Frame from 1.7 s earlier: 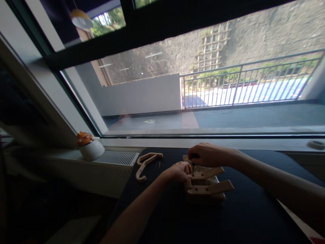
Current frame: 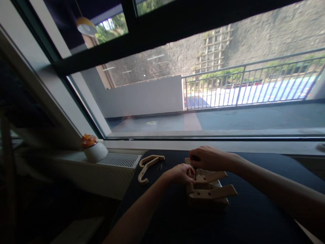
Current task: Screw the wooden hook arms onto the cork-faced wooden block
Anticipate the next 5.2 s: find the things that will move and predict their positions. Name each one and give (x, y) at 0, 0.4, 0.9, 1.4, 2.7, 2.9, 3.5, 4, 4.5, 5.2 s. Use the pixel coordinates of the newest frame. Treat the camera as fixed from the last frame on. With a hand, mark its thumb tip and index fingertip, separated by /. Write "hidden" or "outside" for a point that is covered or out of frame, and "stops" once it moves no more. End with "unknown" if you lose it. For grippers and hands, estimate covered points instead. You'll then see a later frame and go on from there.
left hand: (195, 185)/(194, 177) (200, 179)/(195, 173) (199, 173)/(197, 175) (199, 173)/(197, 176) (201, 174)/(199, 175) (200, 174)/(199, 176) stops

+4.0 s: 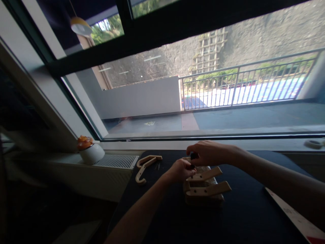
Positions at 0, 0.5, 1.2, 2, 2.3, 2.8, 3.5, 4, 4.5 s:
left hand: (197, 173)/(196, 175) (196, 173)/(195, 176) (195, 174)/(195, 175) (196, 171)/(193, 174) (195, 172)/(193, 175) (195, 172)/(192, 176) (196, 173)/(193, 175) (196, 174)/(193, 169) (194, 167)/(194, 167)

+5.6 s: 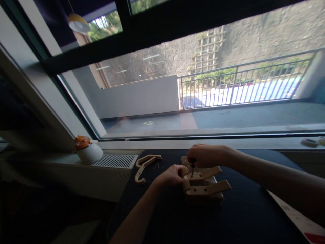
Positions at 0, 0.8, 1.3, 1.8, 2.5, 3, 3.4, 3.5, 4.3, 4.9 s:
right hand: (197, 164)/(193, 167) (186, 161)/(190, 163) (184, 160)/(189, 161) (184, 159)/(191, 161) (188, 160)/(195, 162) (190, 161)/(193, 163) (188, 156)/(192, 159) (190, 157)/(191, 160) (187, 158)/(192, 159) (186, 159)/(192, 160)

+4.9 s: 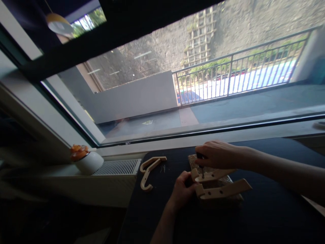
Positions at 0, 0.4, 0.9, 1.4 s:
left hand: (199, 184)/(198, 179) (199, 183)/(199, 180) (203, 178)/(201, 173) (206, 181)/(203, 179)
right hand: (197, 160)/(203, 160) (199, 159)/(204, 160) (196, 161)/(201, 163) (200, 168)/(202, 170)

